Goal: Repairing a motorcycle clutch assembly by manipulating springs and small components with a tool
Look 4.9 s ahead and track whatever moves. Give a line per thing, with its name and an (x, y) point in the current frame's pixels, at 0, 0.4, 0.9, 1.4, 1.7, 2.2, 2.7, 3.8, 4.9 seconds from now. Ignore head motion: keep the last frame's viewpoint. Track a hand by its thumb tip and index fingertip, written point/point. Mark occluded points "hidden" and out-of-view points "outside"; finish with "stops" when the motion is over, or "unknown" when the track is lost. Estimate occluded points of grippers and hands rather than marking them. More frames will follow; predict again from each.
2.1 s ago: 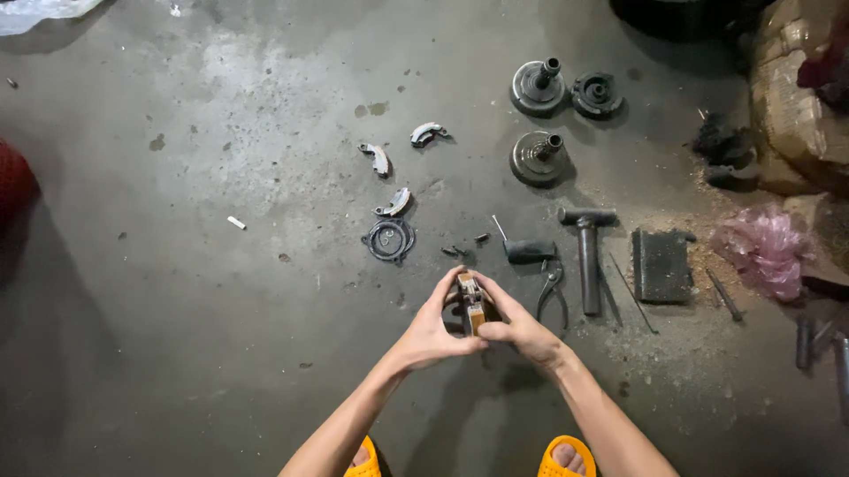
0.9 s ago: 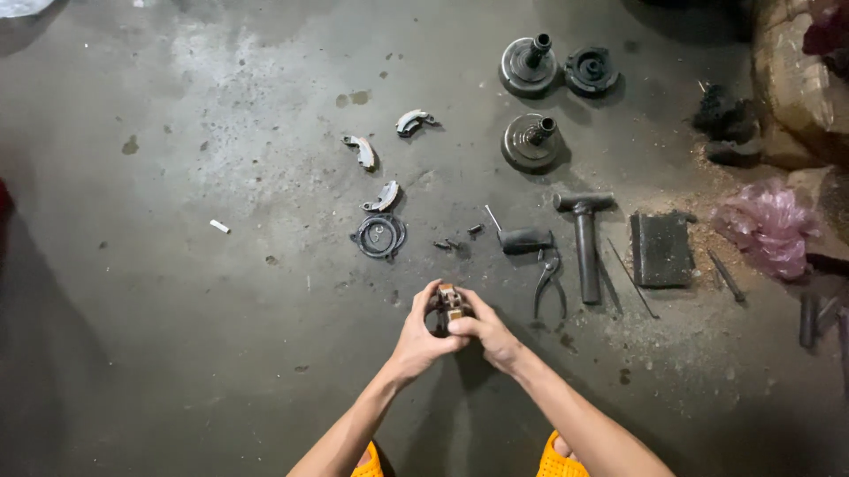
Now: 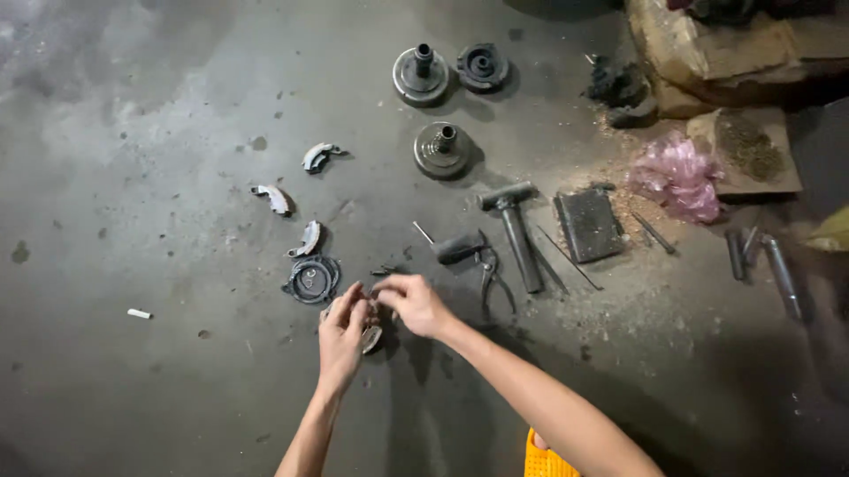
round clutch assembly with three shoes: (358, 327) (348, 309) stops
metal pliers: (492, 276) (492, 276) (471, 282) (430, 289) (395, 326) (394, 333) (400, 323) (399, 341) (406, 324)
small dark coil spring: (340, 312) (317, 339) (325, 327) (340, 311) (338, 307) (341, 312) (343, 311) (359, 327) (375, 323)
left hand: (365, 305)/(363, 286) (297, 334)/(305, 324) (308, 328)/(316, 319) (333, 319)/(329, 302) (331, 316)/(332, 300) (334, 318)/(335, 303) (336, 317)/(337, 303) (354, 337)/(367, 324) (380, 328)/(383, 321)
right hand: (381, 297)/(374, 291) (480, 267)/(499, 256) (461, 295)/(471, 282) (417, 310)/(403, 323) (391, 346)/(382, 349) (379, 355)/(381, 364) (391, 347)/(390, 352) (395, 355)/(414, 373) (395, 343)/(399, 356)

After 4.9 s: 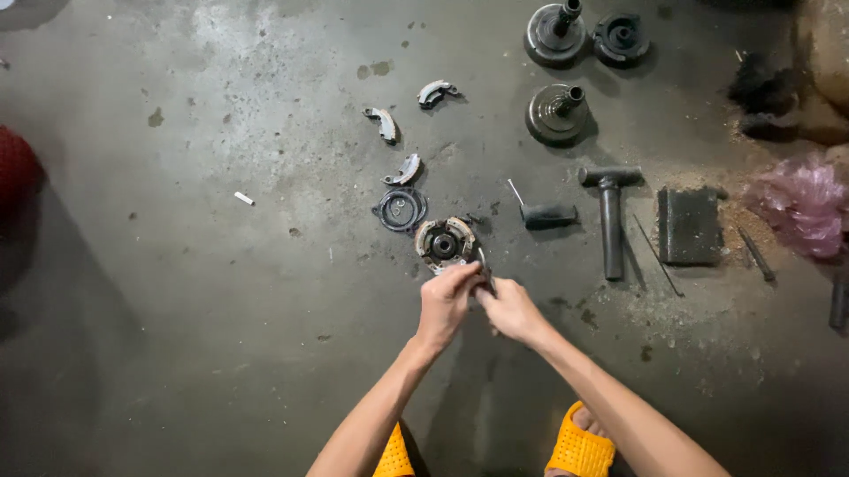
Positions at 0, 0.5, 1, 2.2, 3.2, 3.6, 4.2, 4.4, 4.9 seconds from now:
metal pliers: (488, 282) (496, 288) (476, 294) (478, 296) (481, 297) (474, 295) stops
small dark coil spring: (475, 268) (439, 254) (447, 259) (455, 267) (429, 259) (435, 256) (446, 263) (446, 263) (451, 268)
left hand: (476, 275)/(482, 268) (428, 257)/(430, 248) (440, 265)/(441, 250) (449, 274)/(461, 266) (424, 273)/(433, 255) (434, 260)/(432, 252) (445, 269)/(442, 255) (448, 271)/(446, 255) (441, 278)/(453, 267)
right hand: (478, 295)/(478, 308) (488, 292)/(491, 297) (474, 302)/(485, 327) (466, 320)/(472, 328) (483, 306)/(477, 326) (472, 300)/(477, 326) (473, 299)/(484, 326) stops

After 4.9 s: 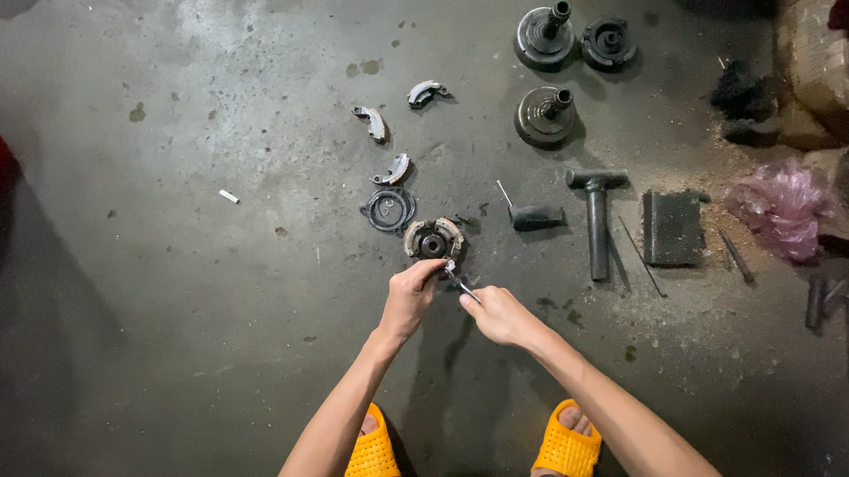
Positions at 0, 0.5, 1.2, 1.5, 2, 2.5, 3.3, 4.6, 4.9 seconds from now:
metal pliers: (467, 290) (468, 292) (484, 288) (490, 298) (490, 302) (467, 283) (464, 291) (469, 289) (477, 301)
small dark coil spring: (444, 265) (446, 262) (442, 228) (440, 216) (438, 196) stops
small dark coil spring: hidden hidden hidden hidden (441, 214) (433, 243) (439, 267) (446, 260) (420, 254)
left hand: (434, 275)/(447, 263) (439, 267)/(449, 260) (441, 217)/(448, 215) (461, 221)/(467, 212) (445, 222)/(448, 205) (427, 248)/(425, 236) (433, 273)/(443, 262) (442, 266)/(452, 255) (424, 267)/(420, 247)
right hand: (469, 296)/(478, 318) (452, 315)/(457, 319) (482, 296)/(476, 317) (487, 303)/(475, 319) (487, 306)/(483, 332) (459, 286)/(473, 316) (464, 300)/(480, 325) (453, 301)/(458, 323) (477, 309)/(480, 332)

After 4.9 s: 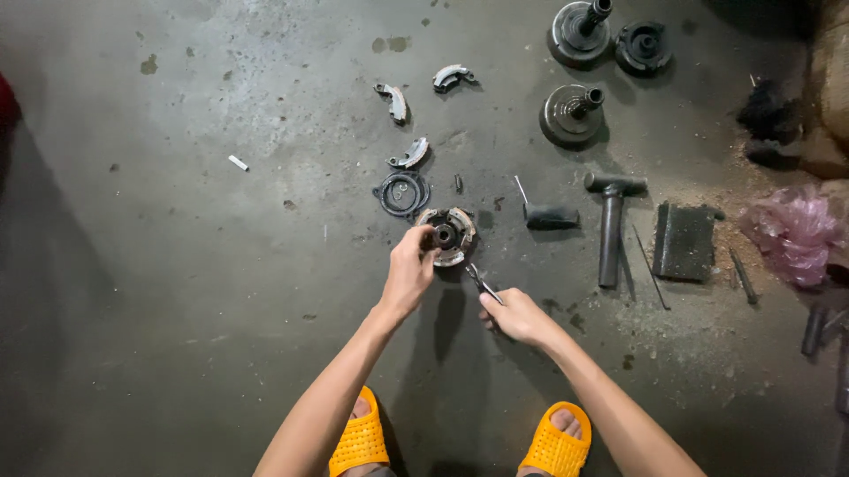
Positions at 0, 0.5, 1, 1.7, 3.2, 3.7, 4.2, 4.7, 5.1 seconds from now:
metal pliers: (486, 290) (480, 281) (478, 282) (480, 282) (497, 294) (490, 288) (490, 292) (496, 255) (492, 259)
small dark coil spring: (435, 238) (451, 245) (456, 247) (461, 256) hidden hidden (468, 163) stops
left hand: (438, 252)/(436, 231) (441, 245)/(440, 233) (455, 256)/(453, 239) (451, 265)/(464, 255) (471, 170)/(468, 168) (477, 201)/(472, 199) (478, 197)/(476, 191) (458, 228)/(455, 215) (460, 230)/(453, 214)
right hand: (485, 299)/(484, 321) (475, 288)/(482, 315) (477, 291)/(485, 316) (477, 291)/(485, 316) (494, 300)/(483, 317) (486, 294)/(475, 303) (488, 299)/(479, 315) (493, 259)/(491, 282) (484, 261)/(487, 287)

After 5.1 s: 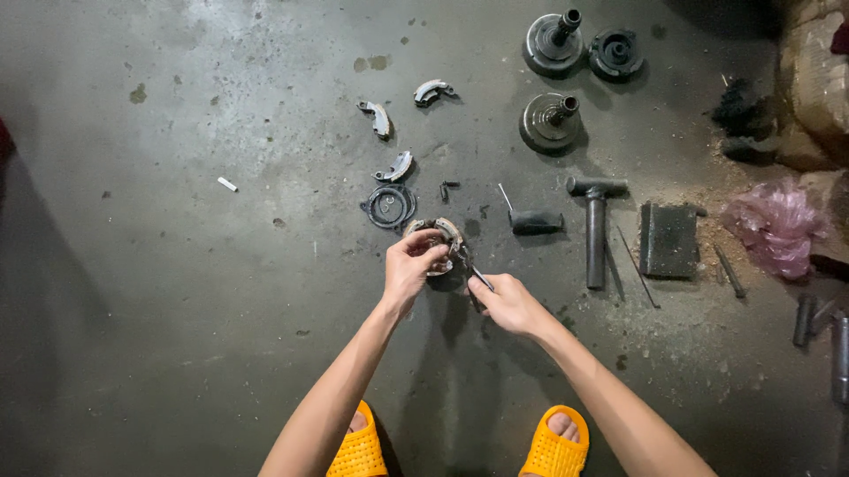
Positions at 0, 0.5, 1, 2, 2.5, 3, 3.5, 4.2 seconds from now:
small dark coil spring: (444, 244) (448, 248) (451, 258) (452, 253) (440, 244) (440, 247) (443, 253) (447, 262)
left hand: (446, 249)/(439, 234) (438, 252)/(440, 239) (450, 265)/(455, 254) (445, 258)/(458, 253) (426, 250)/(444, 240) (436, 257)/(443, 245) (437, 254)/(436, 241) (440, 269)/(455, 259)
right hand: (471, 279)/(477, 304) (466, 286)/(479, 314) (473, 290)/(487, 313) (458, 309)/(465, 314) (470, 298)/(472, 321) (472, 292)/(472, 317) (467, 287)/(471, 316) (467, 294)/(479, 319)

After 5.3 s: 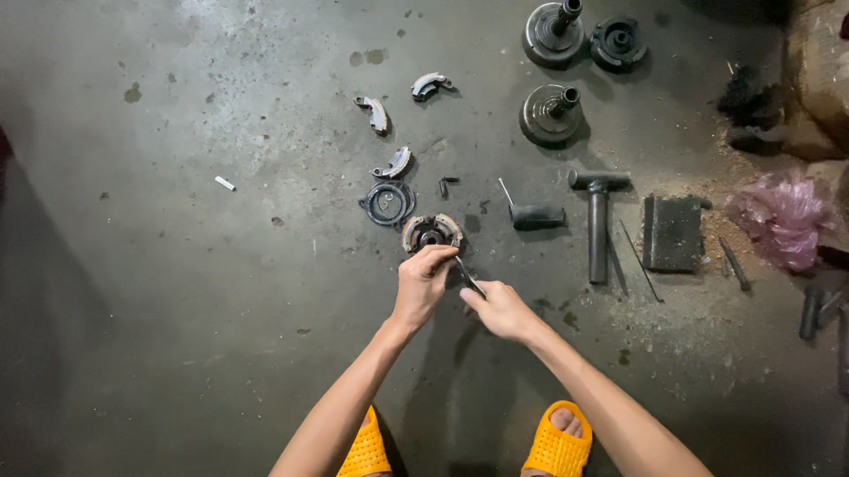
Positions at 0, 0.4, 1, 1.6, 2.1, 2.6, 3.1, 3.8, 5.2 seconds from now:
round clutch assembly with three shoes: (431, 240) (431, 240) (431, 240) (431, 240) (431, 240) (431, 240) (431, 240) (462, 244) (461, 246)
metal pliers: (474, 284) (486, 269) (514, 284) (519, 261) (488, 231) (492, 230) (506, 268) (494, 314) (497, 242)
small dark coil spring: (443, 189) (443, 189) (443, 189) (443, 189) (443, 189) (443, 189) (422, 202) (446, 238) hidden
small dark coil spring: (454, 253) (463, 282) (404, 256) hidden hidden hidden hidden hidden hidden
left hand: (453, 260)/(459, 254) (463, 283)/(460, 281) (407, 260)/(404, 255) (455, 258)/(452, 252) (455, 259)/(452, 250) (449, 237)/(448, 233) (427, 208)/(420, 202) (456, 239)/(452, 230) (471, 269)/(464, 264)
right hand: (465, 295)/(474, 315) (471, 287)/(473, 277) (512, 293)/(510, 289) (502, 256)/(500, 259) (466, 215)/(464, 221) (471, 217)/(468, 229) (495, 259)/(492, 245) (480, 302)/(476, 293) (482, 228)/(481, 240)

